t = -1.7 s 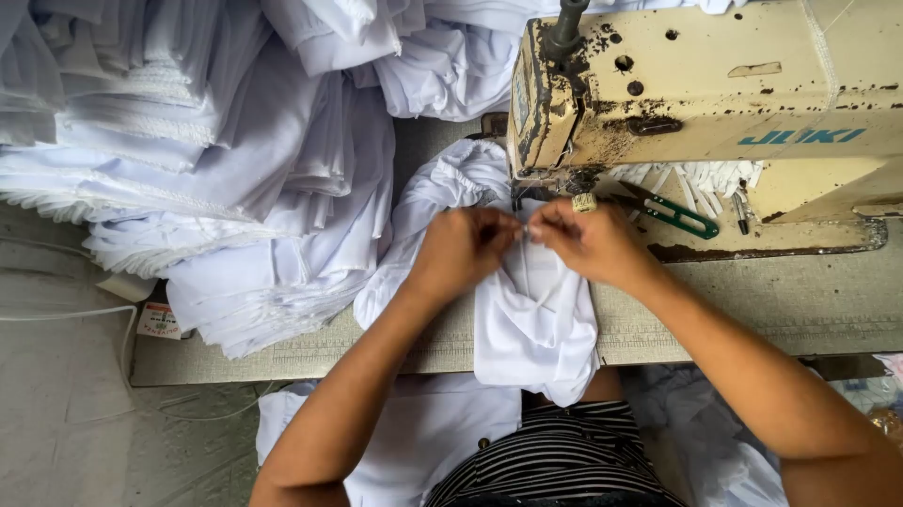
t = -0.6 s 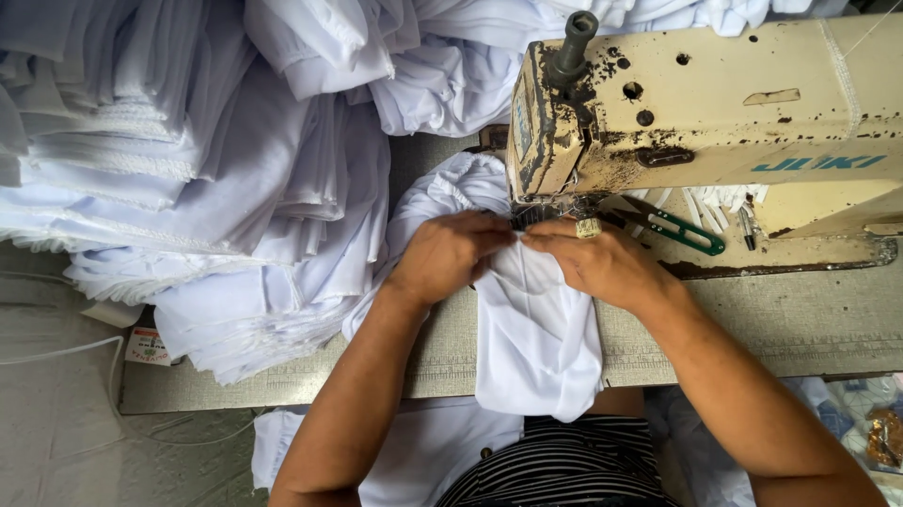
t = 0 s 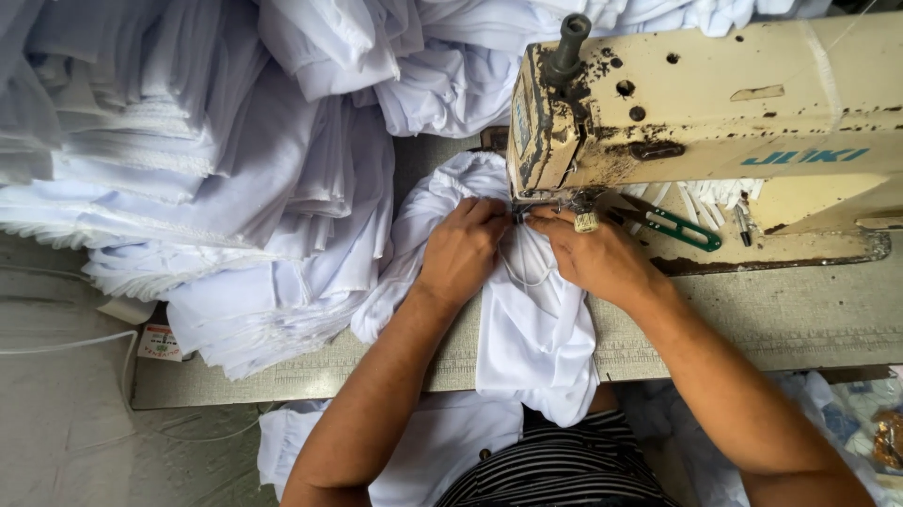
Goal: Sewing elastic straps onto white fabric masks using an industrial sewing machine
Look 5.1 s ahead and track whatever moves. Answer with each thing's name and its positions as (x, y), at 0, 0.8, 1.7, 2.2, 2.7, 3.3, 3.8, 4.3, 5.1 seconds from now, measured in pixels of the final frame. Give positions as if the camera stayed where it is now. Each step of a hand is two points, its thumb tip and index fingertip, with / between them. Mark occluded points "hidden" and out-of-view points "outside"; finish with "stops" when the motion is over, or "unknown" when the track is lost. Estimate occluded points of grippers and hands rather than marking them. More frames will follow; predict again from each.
white fabric mask piece: (536, 324) (549, 333) (489, 331) (488, 332) (504, 304) (494, 298) (494, 316) (487, 315) (475, 260)
white elastic strap: (525, 275) hidden (511, 242) hidden hidden hidden hidden (538, 295) (530, 266)
green thread snips: (677, 227) (677, 227) (594, 225) (597, 217) (646, 228) stops
left hand: (502, 223)/(508, 227) (569, 268)/(539, 213) (527, 250)/(537, 233) (523, 273)/(533, 222) (490, 380)/(475, 304) (518, 303)/(509, 300) (496, 286)/(500, 282) (539, 417)/(573, 374) (510, 280)/(531, 262)
right hand: (549, 235)/(537, 231) (880, 222)/(880, 227) (576, 238)/(603, 230) (589, 233)/(594, 214) (570, 290)/(568, 280) (560, 383)/(557, 389) (550, 376)/(549, 397) (568, 385)/(558, 333) (545, 334)/(532, 327)

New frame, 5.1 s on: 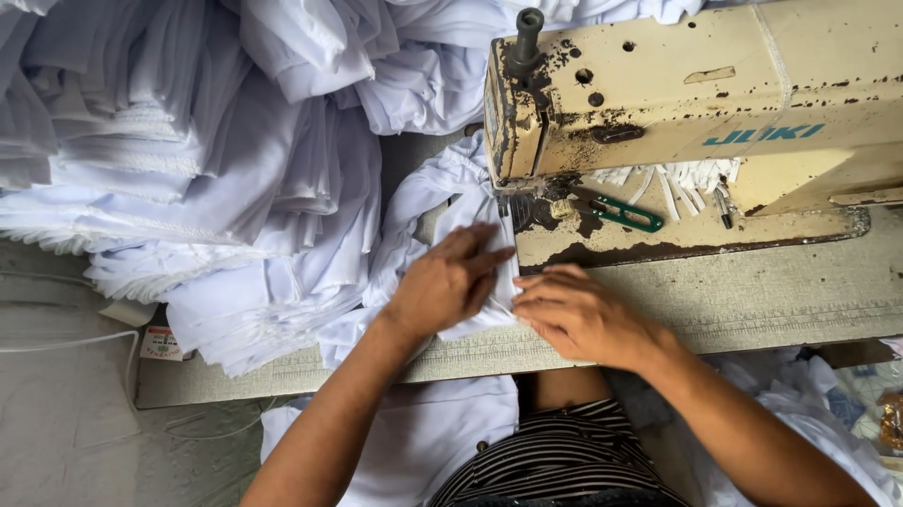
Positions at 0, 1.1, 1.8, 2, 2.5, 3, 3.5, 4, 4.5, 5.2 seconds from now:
white fabric mask piece: (459, 253) (467, 287) (453, 270) (445, 258) (450, 235) (472, 289) (459, 294) (445, 262) (453, 242) (455, 267)
left hand: (492, 271)/(512, 253) (499, 269)/(492, 269) (521, 317)/(494, 329) (509, 297)/(518, 283) (466, 259)/(471, 237) (512, 278)/(506, 252) (520, 382)/(545, 354) (502, 302)/(519, 278) (472, 258)/(459, 256) (504, 310)/(522, 279)
right hand: (529, 322)/(515, 316) (529, 359)/(524, 357) (531, 358)/(520, 343) (531, 347)/(514, 342) (517, 245)/(499, 240) (494, 375)/(501, 361) (544, 357)/(532, 306) (522, 361)/(513, 347) (517, 257)/(500, 251) (528, 370)/(517, 358)

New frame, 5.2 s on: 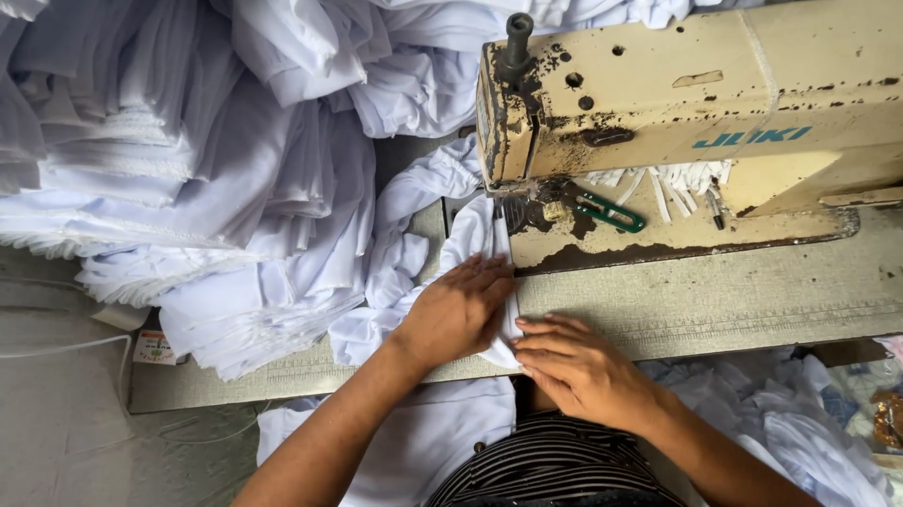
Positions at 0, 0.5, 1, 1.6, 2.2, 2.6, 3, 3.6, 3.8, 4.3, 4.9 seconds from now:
white fabric mask piece: (451, 268) (458, 239) (452, 263) (450, 190) (445, 213) stops
white fabric mask piece: (430, 430) (430, 430) (430, 430) (430, 430) (410, 453) (404, 468) (459, 467) outside outside outside (504, 480)
left hand: (500, 310)/(518, 280) (464, 265)/(473, 253) (503, 304)/(509, 288) (473, 219)/(473, 207) (471, 441)/(475, 429) (497, 434)/(490, 425) (410, 425)/(427, 422) outside outside outside (491, 478)/(502, 395)
right hand: (524, 370)/(513, 359) (514, 269)/(496, 266) (524, 356)/(507, 345) (484, 273)/(468, 252) (515, 427)/(500, 380) (500, 457)/(483, 388) (503, 418)/(505, 403) outside outside (530, 500)/(505, 491) outside/(548, 438)

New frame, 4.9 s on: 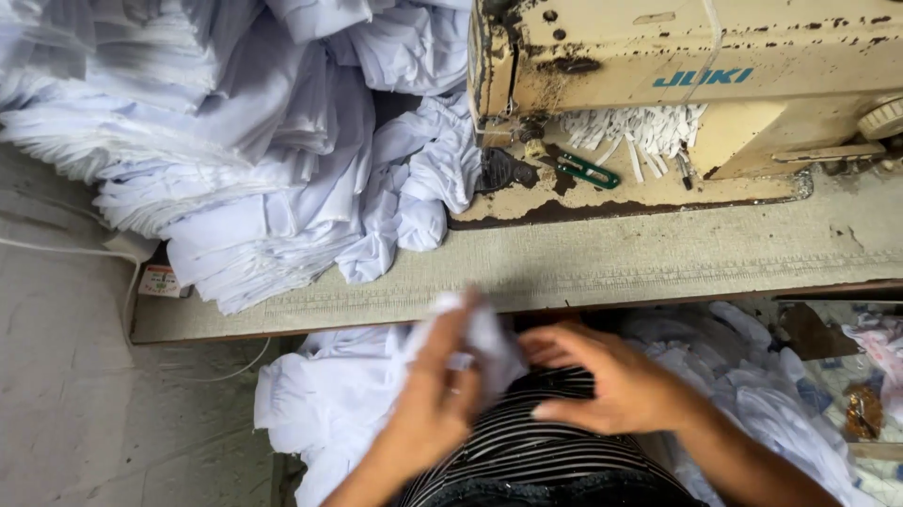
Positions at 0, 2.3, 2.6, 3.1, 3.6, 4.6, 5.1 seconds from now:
white fabric mask piece: (473, 345) (507, 243) stops
white elastic strap: hidden (584, 185) (555, 255) (464, 264) (476, 255) (490, 275) (500, 268)
right hand: (537, 416)/(519, 345) (583, 241)/(578, 230) (554, 313)/(547, 304) (589, 255)/(587, 238) (599, 219)/(588, 207) (506, 226)/(497, 224) (512, 217)/(503, 215)

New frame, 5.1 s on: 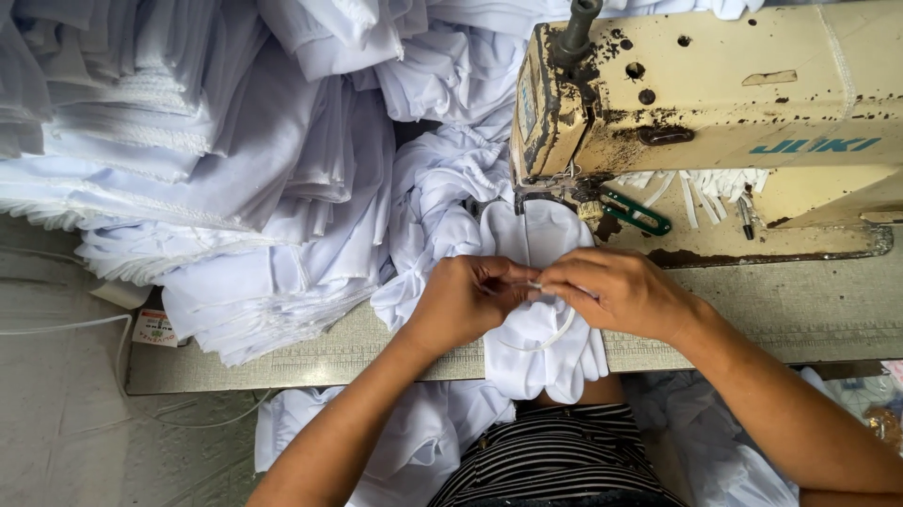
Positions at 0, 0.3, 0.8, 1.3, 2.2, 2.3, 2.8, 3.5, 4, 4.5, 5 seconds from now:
white fabric mask piece: (543, 303) (543, 303) (540, 311) (539, 310) (539, 304) (544, 306) (547, 309) (513, 310) (513, 317) (525, 301) (466, 292)
white elastic strap: (536, 342) (522, 273) (530, 281) (522, 270) (528, 254) (526, 252) (515, 242) (500, 228) (508, 228) (519, 248) (531, 269)
green thread snips: (632, 213) (632, 213) (632, 213) (632, 213) (632, 213) (632, 213) (632, 213) (613, 190) (570, 202) (654, 217) (654, 217)
left hand: (540, 296)/(546, 275) (519, 220)/(521, 216) (512, 235)/(508, 225) (499, 245)/(516, 237) (515, 231)/(515, 219) (539, 246)/(533, 203) (564, 257)/(538, 199) (509, 238)/(515, 223) (513, 244)/(532, 229) (548, 334)/(532, 315) (483, 297)/(500, 256)
right hand: (551, 283)/(541, 279) (534, 221)/(541, 220) (536, 228)/(545, 224) (564, 238)/(544, 242) (585, 232)/(590, 221) (675, 216)/(683, 203) (883, 216)/(861, 218) (613, 198)/(616, 192) (566, 208)/(596, 226) (541, 297)/(544, 258) (515, 374)/(525, 360)

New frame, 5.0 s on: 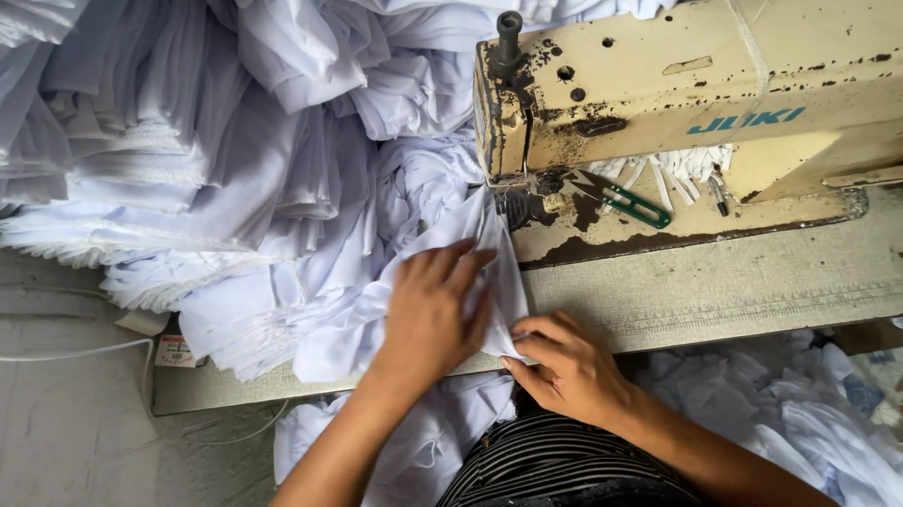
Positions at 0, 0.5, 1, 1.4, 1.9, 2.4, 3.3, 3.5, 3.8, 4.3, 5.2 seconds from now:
white fabric mask piece: (451, 289) (469, 290) (453, 279) (458, 255) (443, 256) (462, 289) (450, 261) (455, 245) (447, 227) (454, 250) (450, 273)
white elastic strap: (513, 264) (526, 283) (511, 270) (505, 251) hidden hidden (504, 245) (503, 247) hidden hidden (505, 264)
left hand: (468, 293)/(479, 253) (532, 396)/(544, 355) (500, 292)/(499, 279) (490, 265)/(506, 244) (451, 259)/(451, 244) (506, 246)/(493, 235) (497, 290)/(509, 273) (496, 277)/(509, 264) (465, 240)/(478, 228) (486, 320)/(499, 284) (512, 323)/(494, 325)
right hand: (505, 362)/(514, 349) (547, 340)/(544, 288) (532, 361)/(520, 348) (528, 312)/(515, 307) (509, 257)/(491, 238) (504, 362)/(501, 346) (525, 346)/(513, 338) (526, 315)/(509, 312) (515, 255)/(497, 252) (497, 324)/(497, 311) (528, 361)/(522, 351)

